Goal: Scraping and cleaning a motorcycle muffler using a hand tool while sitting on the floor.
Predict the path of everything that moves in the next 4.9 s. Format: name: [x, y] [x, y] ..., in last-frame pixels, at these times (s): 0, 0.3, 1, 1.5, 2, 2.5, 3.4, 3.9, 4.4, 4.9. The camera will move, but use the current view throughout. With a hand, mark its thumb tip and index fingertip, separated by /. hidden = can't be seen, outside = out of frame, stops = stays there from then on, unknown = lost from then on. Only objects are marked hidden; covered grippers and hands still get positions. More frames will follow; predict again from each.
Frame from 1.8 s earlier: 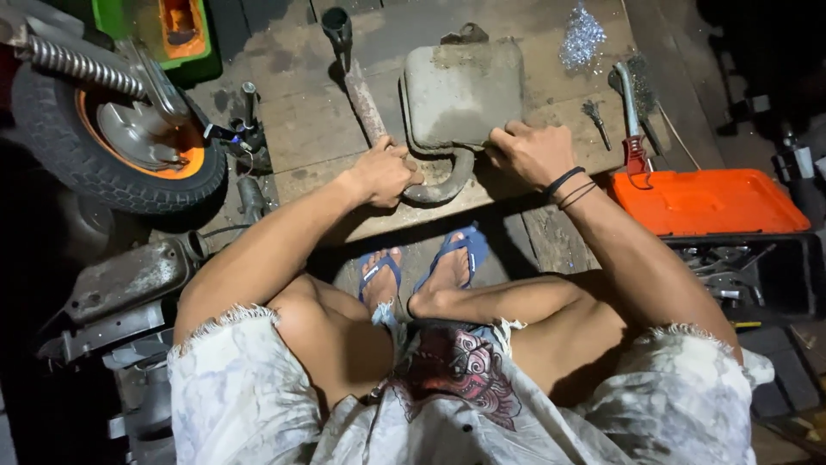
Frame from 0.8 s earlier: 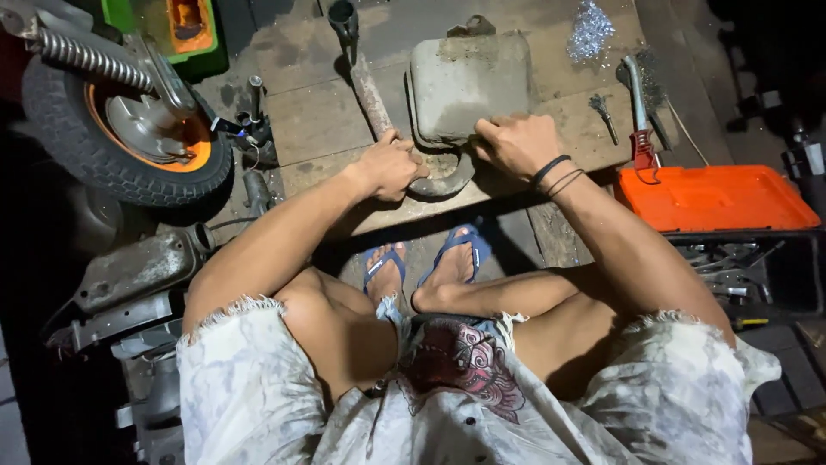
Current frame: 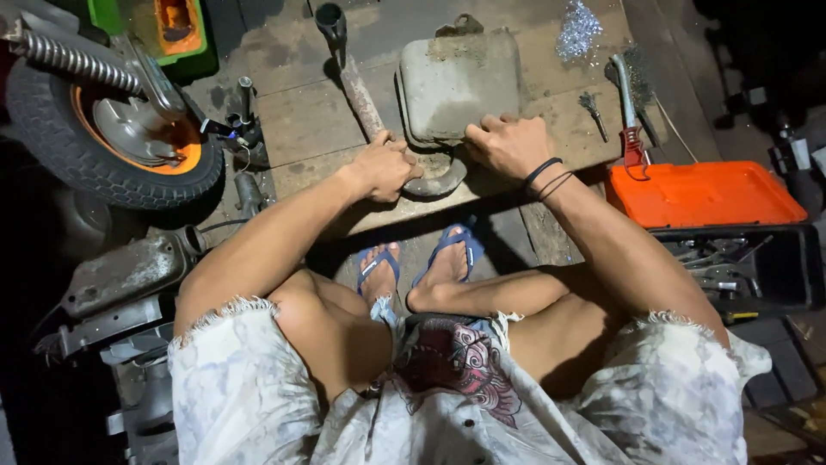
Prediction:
right hand: [470, 139]/[481, 135] [480, 134]/[477, 137] [494, 135]/[487, 135] [476, 144]/[487, 141] [483, 135]/[489, 144] [486, 136]/[489, 137] [478, 144]/[480, 142] [472, 147]/[483, 145] [471, 149]/[484, 145] [482, 144]/[493, 141]

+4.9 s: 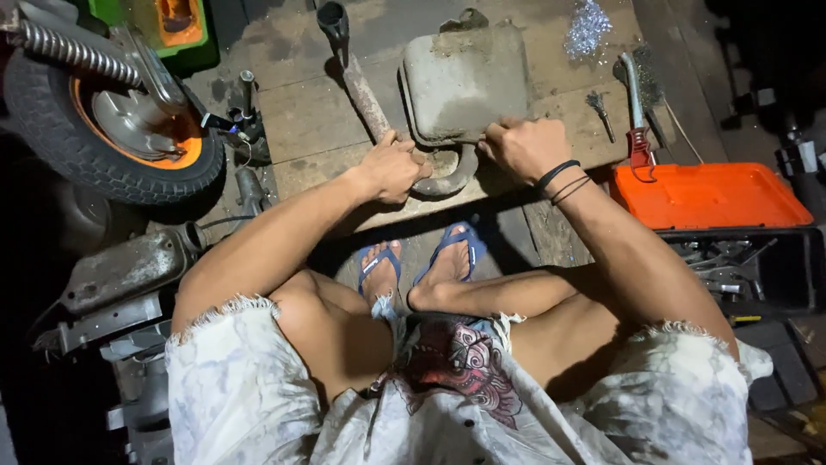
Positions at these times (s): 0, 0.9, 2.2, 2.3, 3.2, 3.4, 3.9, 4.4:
small screwdriver with yellow-green handle: [478, 139] [454, 146] [460, 144] [454, 144] [487, 137] [506, 116] [484, 138] [472, 149]
left hand: [403, 189]/[406, 179] [406, 192]/[409, 179] [409, 189]/[413, 178] [409, 190]/[413, 178] [425, 195]/[421, 176] [427, 194]/[423, 172] [431, 206]/[424, 180] [429, 200]/[420, 178]
right hand: [489, 143]/[501, 140] [463, 150]/[479, 147] [472, 148]/[481, 139] [464, 149]/[474, 141] [497, 145]/[510, 134] [519, 131]/[519, 110] [504, 149]/[506, 138] [488, 152]/[496, 146]

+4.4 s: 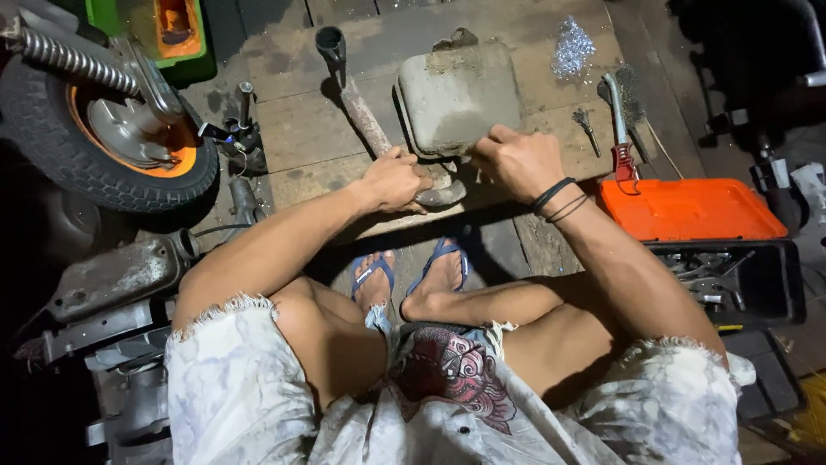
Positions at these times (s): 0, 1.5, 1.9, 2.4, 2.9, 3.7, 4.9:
small screwdriver with yellow-green handle: [465, 156] [455, 154] [466, 152] [459, 150] [490, 140] [518, 141] [472, 133]
right hand: [480, 159]/[488, 153] [468, 161]/[482, 161] [481, 156]/[491, 157] [472, 159]/[485, 157] [502, 156]/[509, 147] [533, 144]/[536, 137] [494, 146]/[487, 123]

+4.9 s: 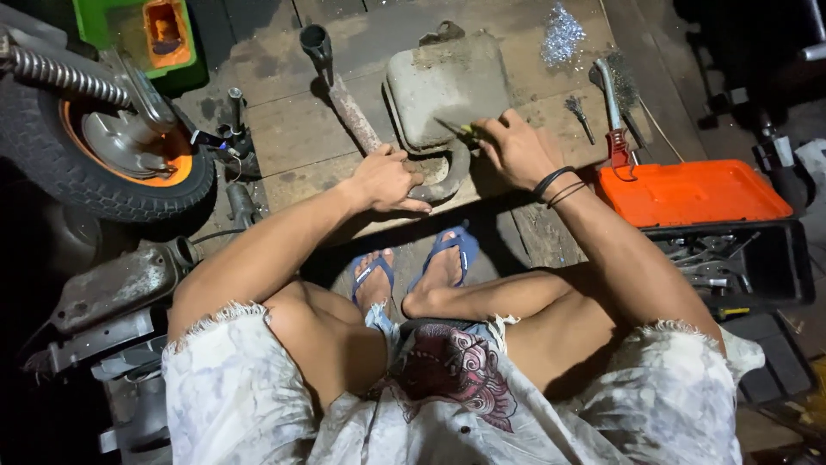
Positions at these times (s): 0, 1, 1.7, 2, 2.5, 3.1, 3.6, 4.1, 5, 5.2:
grey metal muffler with curved pipe: [441, 97] [441, 92] [436, 68] [444, 80] [432, 63] [432, 61] [432, 57] [430, 59] [435, 63] [435, 64]
small screwdriver with yellow-green handle: [465, 132] [550, 96] [558, 98] [560, 100] [528, 87] [517, 27] [512, 26] [489, 40] [506, 32] [506, 33]
left hand: [426, 211]/[408, 186] [416, 199]/[405, 177] [422, 97]/[396, 111] [403, 72]/[386, 84] [390, 24]/outside [408, 12]/outside [409, 9]/outside [410, 6]/outside [415, 14]/outside [416, 16]/outside
right hand: [487, 143]/[479, 121] [555, 112]/[560, 101] [568, 111]/[571, 99] [556, 111]/[567, 94] [533, 97]/[538, 81] [527, 34]/[528, 22] [520, 35]/[527, 25] [501, 52]/[507, 35] [517, 44]/[522, 31] [516, 46]/[522, 33]

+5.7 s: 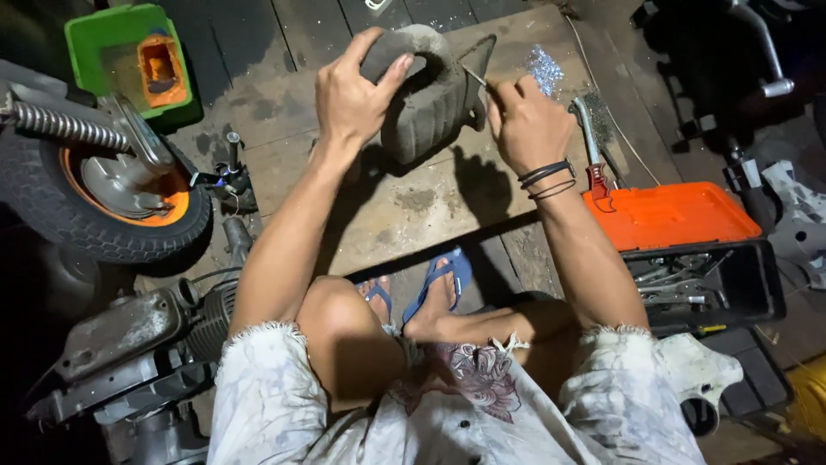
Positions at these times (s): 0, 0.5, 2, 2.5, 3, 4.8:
grey metal muffler with curved pipe: [422, 99] [427, 105] [428, 89] hidden hidden [426, 74]
small screwdriver with yellow-green handle: [483, 83] [486, 78] [536, 144] [542, 149] [545, 147] [538, 138]
left hand: [408, 60]/[377, 29] [410, 63]/[380, 31] [411, 30]/[384, 6] unknown
right hand: [494, 93]/[499, 86] [498, 76]/[497, 73] [540, 148]/[550, 139] [547, 158]/[552, 151] [548, 159]/[553, 152] [538, 150]/[548, 140]

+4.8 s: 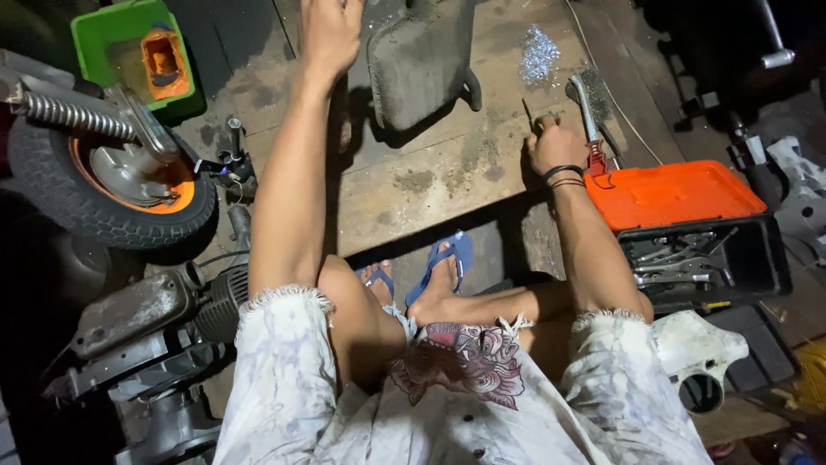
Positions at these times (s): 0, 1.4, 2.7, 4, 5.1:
grey metal muffler with curved pipe: [416, 59] [421, 72] [416, 78] [417, 110] [424, 105]
small screwdriver with yellow-green handle: [533, 124] [508, 118] hidden [524, 112] [533, 119]
left hand: outside [352, 79]/[341, 45] [405, 102]/[400, 71] [364, 143]/[359, 143] [362, 132]/[374, 106]
right hand: [533, 136]/[543, 126] [498, 125]/[500, 115] [450, 53]/[445, 44] [502, 126]/[520, 132] [526, 130]/[524, 106]

